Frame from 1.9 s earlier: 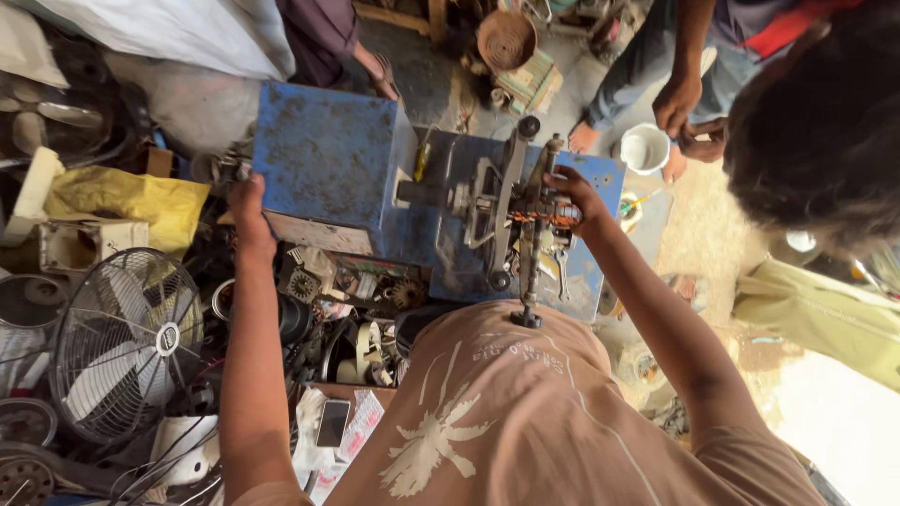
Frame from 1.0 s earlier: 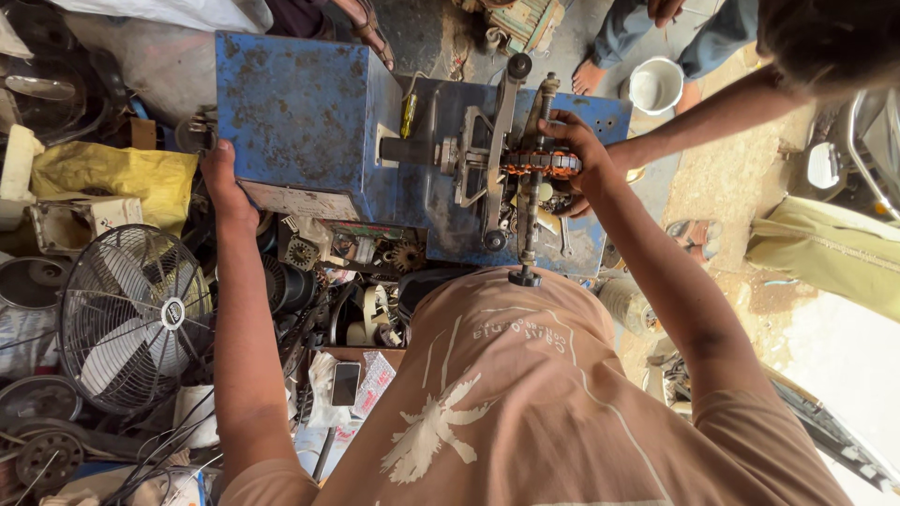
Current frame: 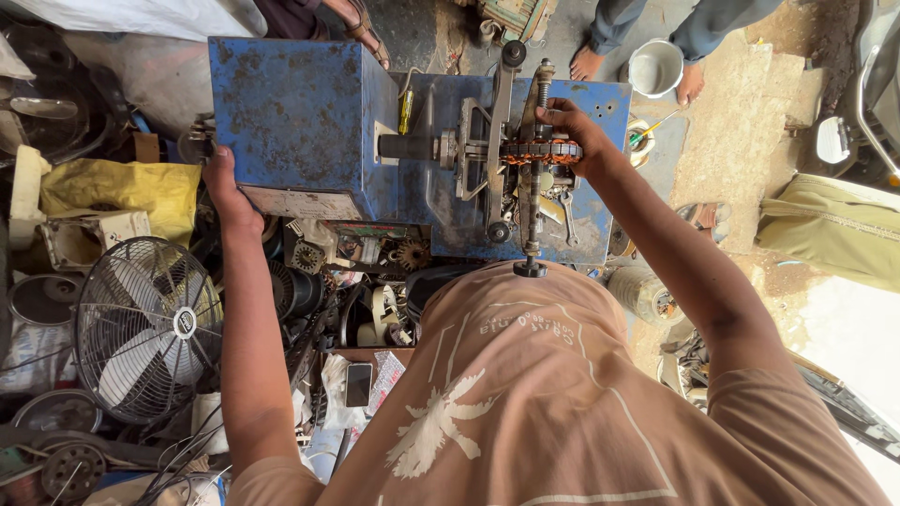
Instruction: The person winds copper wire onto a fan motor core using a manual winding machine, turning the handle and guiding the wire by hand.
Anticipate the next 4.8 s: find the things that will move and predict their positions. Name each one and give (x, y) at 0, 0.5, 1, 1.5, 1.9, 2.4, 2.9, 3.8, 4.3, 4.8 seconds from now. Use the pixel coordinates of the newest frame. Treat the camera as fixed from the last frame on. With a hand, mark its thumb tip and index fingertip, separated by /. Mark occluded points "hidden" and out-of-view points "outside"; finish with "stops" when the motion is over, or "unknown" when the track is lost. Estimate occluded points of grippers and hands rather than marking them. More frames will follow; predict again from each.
copper-wound fan motor core on a shaft: (541, 150) (541, 150) (539, 150) (540, 153) (552, 151) (531, 139) (525, 137) (508, 115) (498, 126) (508, 152)
left hand: (224, 152)/(229, 136) (221, 152)/(227, 137) (221, 150)/(232, 133) (221, 152)/(222, 136) (250, 151)/(257, 139) (237, 154)/(253, 153) (240, 141)/(253, 133) (223, 121)/(241, 120) (219, 125)/(232, 120) (202, 134)/(213, 137)
right hand: (537, 110)/(540, 105) (537, 109)/(540, 105) (538, 107)/(540, 110) (543, 113)/(540, 117) (552, 109)/(552, 105) (527, 99)/(526, 104) (514, 87)/(514, 90) (490, 68)/(501, 81) (485, 86)/(483, 97) (506, 140)/(507, 107)

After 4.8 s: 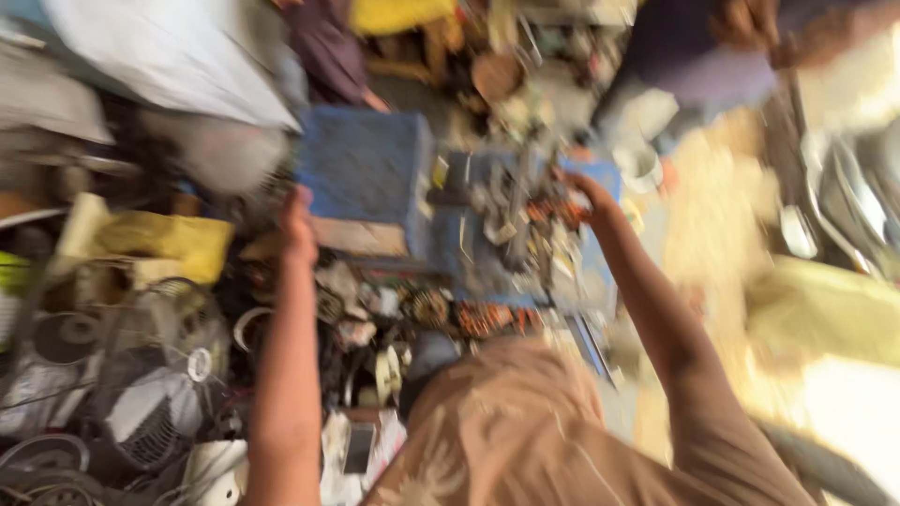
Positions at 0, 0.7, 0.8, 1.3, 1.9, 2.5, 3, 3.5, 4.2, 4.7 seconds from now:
left hand: (297, 186)/(303, 190) (291, 189)/(297, 184) (292, 190)/(299, 184) (291, 191)/(293, 182) (285, 190)/(285, 173) (283, 192)/(282, 182) (281, 190)/(275, 183) (282, 194)/(282, 186) (282, 188)/(287, 187) (283, 191)/(281, 182)
right hand: (555, 200)/(556, 174) (556, 167)/(553, 169) stops

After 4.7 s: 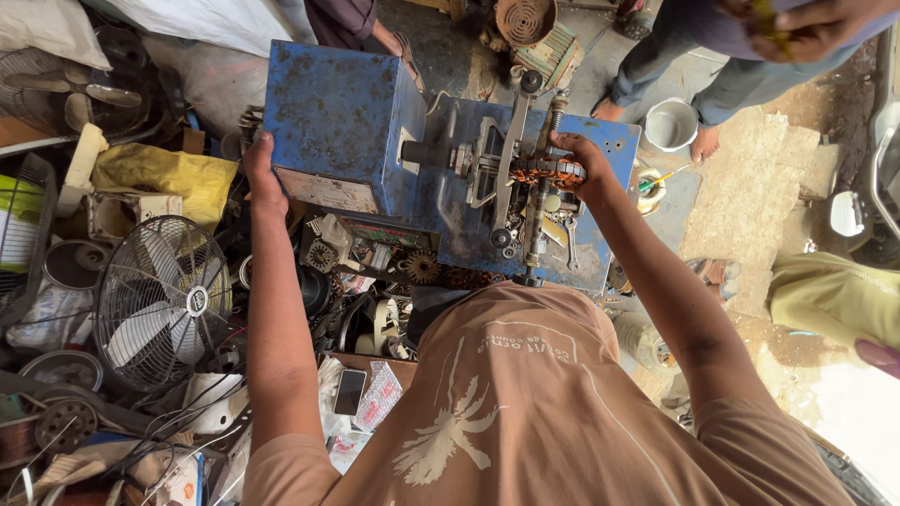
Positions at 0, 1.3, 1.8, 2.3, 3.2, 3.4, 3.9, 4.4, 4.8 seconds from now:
copper-wound fan motor core on a shaft: (547, 170) (549, 171) (551, 168) (567, 165) (573, 137) (568, 134) (566, 143) (565, 147) (576, 149)
left hand: (265, 138)/(266, 128) (266, 135)/(267, 131) (266, 139)/(272, 132) (276, 140)/(266, 137) (544, 193)/(542, 191) (540, 189)/(540, 175) (532, 206)/(534, 201) (546, 152)/(545, 146) (571, 131)/(557, 118)
right hand: (554, 134)/(552, 140) (555, 134)/(552, 139) (577, 134)/(575, 137) (545, 187)/(572, 164) (574, 164)/(578, 150) (572, 168)/(580, 153) (562, 169)/(563, 152) (553, 182)/(563, 163) (500, 207)/(513, 169)

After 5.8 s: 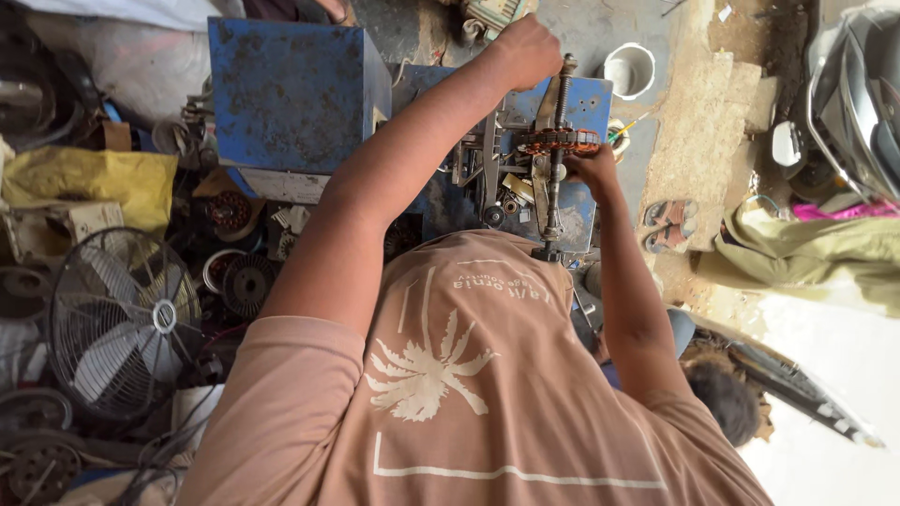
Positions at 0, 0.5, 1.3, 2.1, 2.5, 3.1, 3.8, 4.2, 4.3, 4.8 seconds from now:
copper-wound fan motor core on a shaft: (558, 141) (536, 137) (525, 138) (539, 139) (537, 131) (523, 137) (530, 135) stops
left hand: (524, 75)/(526, 71) (512, 71)/(520, 68) (531, 75)/(535, 70) (575, 51)/(592, 31) (132, 111)/(120, 93) (189, 135)/(196, 128) (198, 230)/(168, 239) (428, 204)/(421, 179) (427, 195)/(426, 173) (397, 233)/(396, 232)
right hand: (569, 155)/(572, 151) (567, 124)/(559, 122) (537, 137)/(529, 133) (597, 81)/(583, 76) (585, 78)/(561, 85) (499, 150)/(533, 110) (503, 145)/(527, 119) (503, 149)/(527, 123) (505, 149)/(528, 122) (553, 114)/(560, 88)

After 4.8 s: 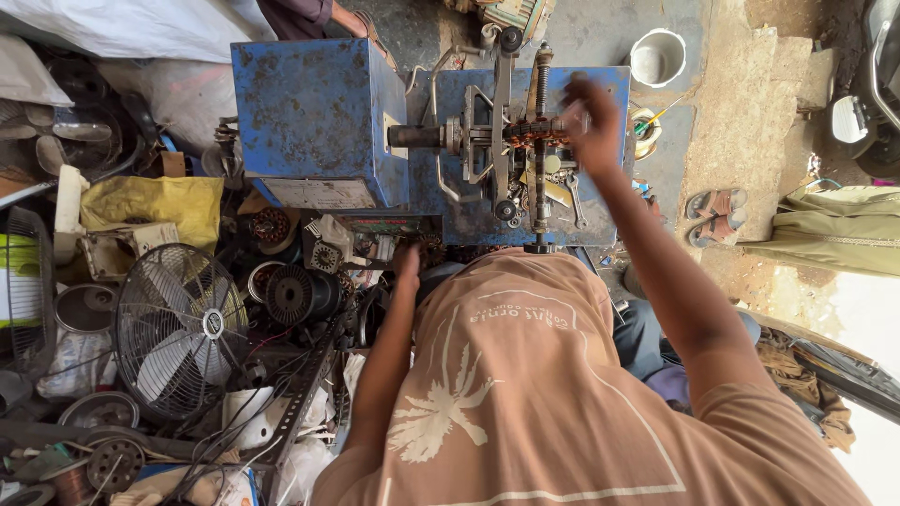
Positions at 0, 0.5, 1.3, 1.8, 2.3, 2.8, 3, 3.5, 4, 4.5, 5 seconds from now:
left hand: (421, 235)/(421, 234) (419, 230)/(416, 221) (272, 208)/(278, 204) (246, 150)/(246, 145) (244, 148)/(248, 135) (243, 149)/(244, 138) (239, 148)/(244, 136) (238, 146)/(240, 133) (236, 147)/(243, 135) (238, 147)/(238, 138) (228, 140)/(234, 128)
right hand: (559, 105)/(567, 79) (552, 75)/(543, 91) (527, 91)/(540, 88) (527, 90)/(537, 90) stops

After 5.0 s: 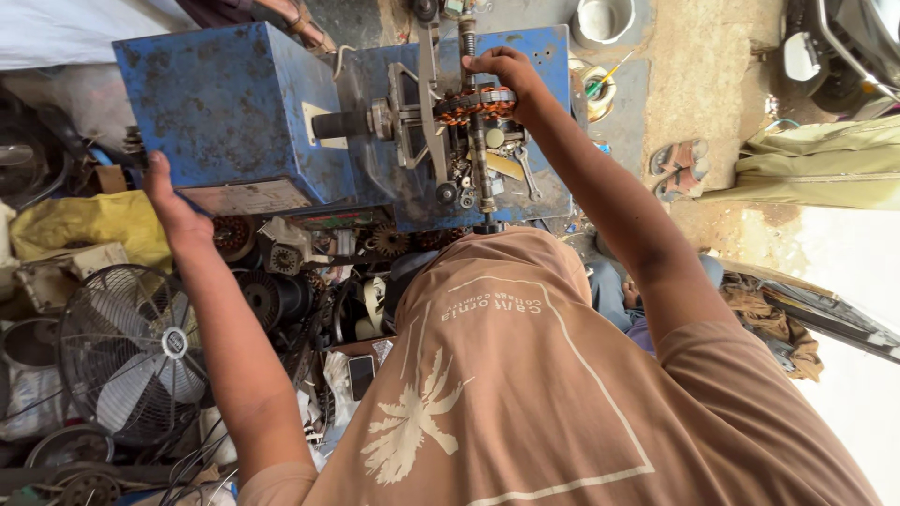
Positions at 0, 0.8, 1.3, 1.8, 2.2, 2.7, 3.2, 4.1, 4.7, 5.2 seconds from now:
left hand: (156, 158)/(163, 143) (168, 164)/(165, 154) (165, 162)/(160, 155) (167, 164)/(170, 152) (169, 164)/(166, 155) (168, 163)/(173, 154) (168, 161)/(174, 155) (168, 164)/(178, 161) (167, 165)/(185, 169) (164, 164)/(184, 176)

